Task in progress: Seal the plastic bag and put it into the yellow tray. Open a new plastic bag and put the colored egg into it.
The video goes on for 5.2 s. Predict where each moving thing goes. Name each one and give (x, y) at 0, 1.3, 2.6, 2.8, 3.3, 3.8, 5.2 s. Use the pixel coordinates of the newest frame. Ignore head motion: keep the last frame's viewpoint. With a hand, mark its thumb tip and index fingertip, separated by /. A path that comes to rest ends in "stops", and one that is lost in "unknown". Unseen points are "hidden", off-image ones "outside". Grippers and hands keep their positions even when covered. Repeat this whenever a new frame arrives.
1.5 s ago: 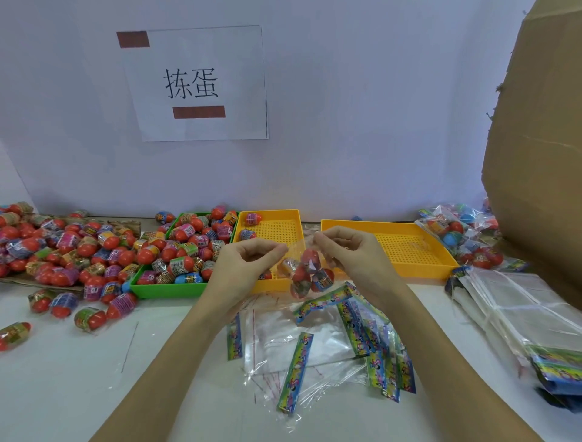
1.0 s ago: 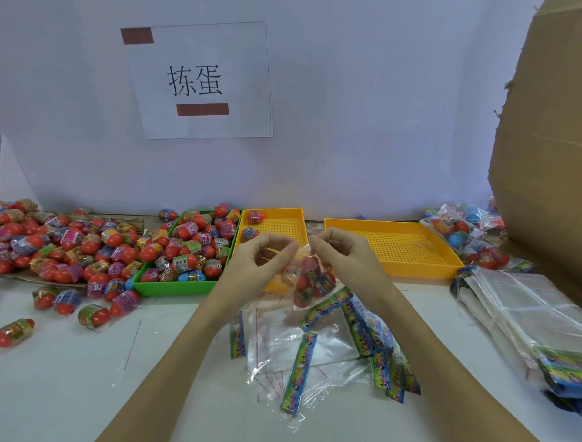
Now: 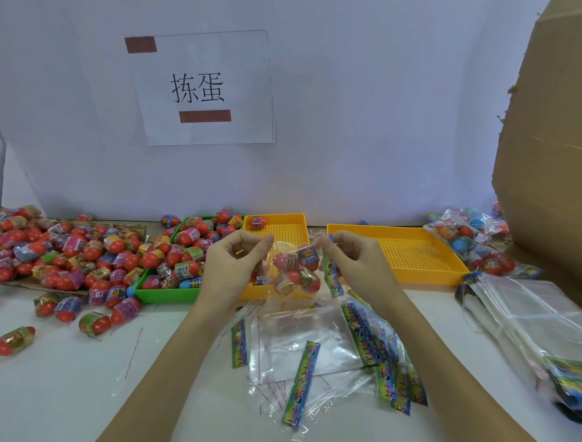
clear plastic bag of toy eggs: (296, 268) (305, 238) (315, 228) (296, 230) (305, 236) (292, 253) hidden
clear plastic bag with colorful header: (305, 342) (305, 342) (305, 342) (305, 342) (305, 342) (305, 342) (320, 335)
left hand: (271, 235)/(269, 247) (287, 258)/(275, 221) (283, 258)/(291, 241) (296, 249)/(291, 239) (285, 244)/(286, 240) (275, 237)/(269, 242) (330, 306)/(331, 302)
right hand: (322, 235)/(316, 247) (338, 234)/(331, 247) (335, 238)/(338, 228) (321, 244)/(319, 233) (333, 240)/(327, 234) (318, 240)/(308, 252) (348, 245)/(335, 251)

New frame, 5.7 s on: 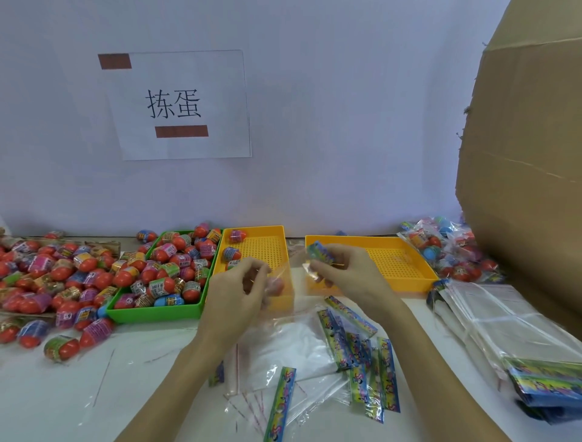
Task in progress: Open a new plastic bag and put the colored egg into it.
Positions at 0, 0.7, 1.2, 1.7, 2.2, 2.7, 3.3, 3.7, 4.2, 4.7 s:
clear plastic bag with colorful header: (289, 276) (291, 250) (283, 281) (283, 289) (276, 311) (265, 317) (255, 321) (238, 282) (253, 284) (264, 302)
red egg with pink wrapper: (274, 286) (274, 286) (274, 286) (274, 286) hidden hidden hidden (271, 286) (302, 243) (295, 232)
left hand: (266, 270)/(272, 271) (268, 261)/(271, 258) (252, 245)/(264, 244) (270, 264)/(272, 265) (277, 271)/(279, 271) (277, 271)/(276, 267) (291, 303)/(295, 274) (247, 259)/(242, 244) (259, 265)/(255, 249) (275, 278)/(280, 265)
right hand: (312, 262)/(307, 259) (328, 239)/(326, 230) (291, 257)/(283, 251) (295, 254)/(292, 254) (280, 268)/(278, 258) (285, 271)/(285, 274) (276, 263)/(271, 270) (279, 271)/(269, 276) (297, 245)/(309, 245) (291, 238)/(297, 224)

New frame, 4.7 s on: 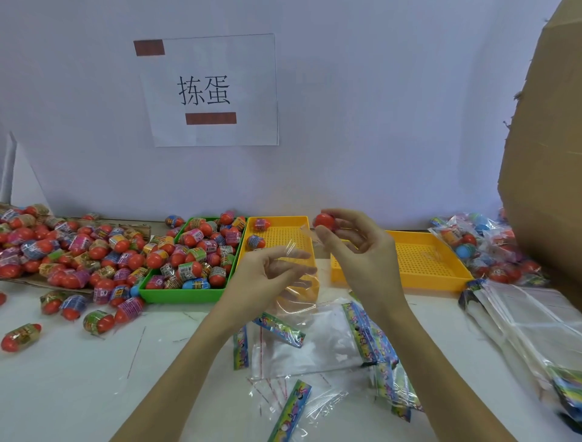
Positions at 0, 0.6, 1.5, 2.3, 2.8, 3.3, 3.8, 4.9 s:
clear plastic bag with colorful header: (289, 292) (293, 295) (289, 290) (240, 266) (227, 261) (233, 259) (266, 286) (277, 292)
red egg with pink wrapper: (325, 222) (305, 239) (277, 269) (236, 272) (219, 274) (221, 272) (254, 296) (267, 300)
red egg with blue wrapper: hidden hidden hidden hidden (275, 281) (289, 262) (286, 240) (290, 250)
left hand: (301, 268)/(306, 255) (310, 266)/(310, 249) (301, 268)/(305, 245) (238, 231)/(242, 234) (211, 225)/(216, 223) (211, 226)/(216, 224) (276, 250)/(281, 245) (271, 256)/(293, 251)
right hand: (320, 228)/(326, 214) (308, 239)/(309, 232) (291, 260)/(287, 265) (275, 279)/(269, 271) (276, 288)/(265, 271) (281, 268)/(291, 239) (283, 253)/(284, 229) (287, 260)/(288, 237)

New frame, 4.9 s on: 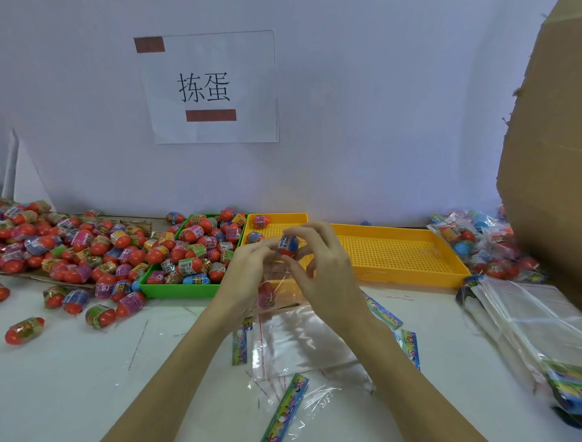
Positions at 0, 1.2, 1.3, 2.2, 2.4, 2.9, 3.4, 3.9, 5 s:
clear plastic bag with colorful header: (276, 287) (274, 290) (275, 289) (271, 285) (275, 283) (297, 256) (289, 246) (301, 250) (312, 253)
red egg with pink wrapper: (266, 294) (261, 295) (262, 295) (259, 297) (266, 294) (282, 264) (271, 256) (305, 267) (318, 269)
red egg with blue wrapper: (288, 245) (279, 260) (278, 258) (278, 281) (282, 287) (301, 261) (292, 259) (317, 254) (327, 256)
left hand: (270, 251)/(292, 246) (267, 247)/(295, 247) (268, 240)/(295, 244) (261, 227)/(290, 240) (266, 222)/(294, 236) (308, 275)/(303, 243) (297, 256)/(291, 238) (264, 234)/(273, 245) (264, 249)/(253, 250)
right hand: (286, 255)/(286, 232) (278, 267)/(276, 247) (277, 265)/(278, 241) (271, 286)/(279, 269) (283, 274)/(282, 266) (308, 246)/(307, 244) (315, 230)/(325, 210) (330, 242)/(324, 244) (344, 238)/(339, 239)

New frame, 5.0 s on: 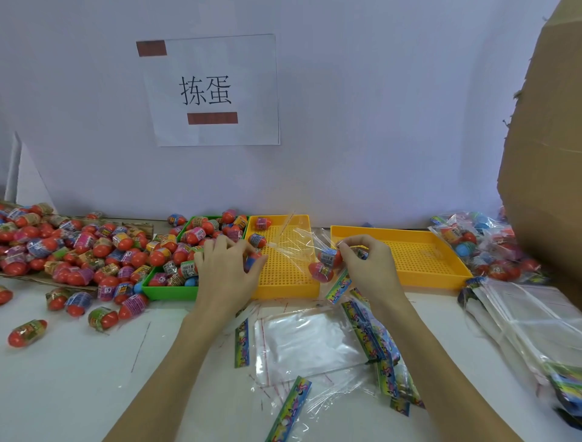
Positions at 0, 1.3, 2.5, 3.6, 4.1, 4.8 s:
clear plastic bag with colorful header: (314, 255) (298, 264) (232, 244) (230, 243) (277, 270) (285, 272)
red egg with pink wrapper: (320, 272) (296, 278) hidden hidden hidden hidden
red egg with blue wrapper: (329, 258) (308, 264) (228, 241) (223, 241) (276, 262) (282, 265)
red egg with blue wrapper: (252, 262) (288, 260) hidden hidden hidden hidden
red egg with green wrapper: hidden hidden hidden (295, 231) (313, 214) (295, 242)
left hand: (266, 251)/(255, 252) (284, 250)/(291, 247) (255, 245)/(208, 205) (247, 235)/(219, 215) (302, 268)/(282, 222) (313, 272)/(297, 225)
right hand: (345, 240)/(341, 241) (314, 244)/(309, 216) (276, 258)/(260, 250) (281, 229)/(286, 225) (321, 218)/(322, 200) (302, 250)/(294, 230)

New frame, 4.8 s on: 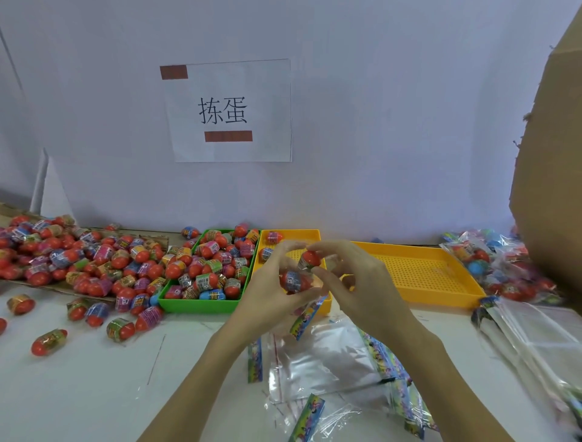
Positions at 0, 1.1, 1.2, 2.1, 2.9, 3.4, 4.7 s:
clear plastic bag with colorful header: (298, 288) (315, 296) (318, 296) (306, 299) (321, 309) (323, 310) (315, 314)
red egg with pink wrapper: hidden (304, 307) (308, 307) (294, 310) (310, 320) (312, 321) (304, 323)
red egg with blue wrapper: (296, 281) (325, 302) (330, 303) (316, 315) (333, 324) (335, 326) (326, 330)
red egg with blue wrapper: hidden (303, 273) (306, 275) (299, 289) (312, 297) (317, 298) (310, 300)
red egg with green wrapper: (309, 260) (321, 275) (324, 276) (314, 293) (330, 303) (333, 305) (326, 309)
left hand: (326, 289)/(310, 242) (313, 289)/(319, 256) (326, 282)/(325, 257) (308, 264)/(312, 270) (312, 265)/(329, 266) (315, 271)/(331, 269) (316, 267)/(318, 268)
right hand: (316, 267)/(308, 248) (328, 264)/(319, 257) (331, 261)/(324, 258) (326, 259)/(323, 255) (326, 264)/(321, 261) (324, 266)/(321, 266) (319, 272)/(321, 268)

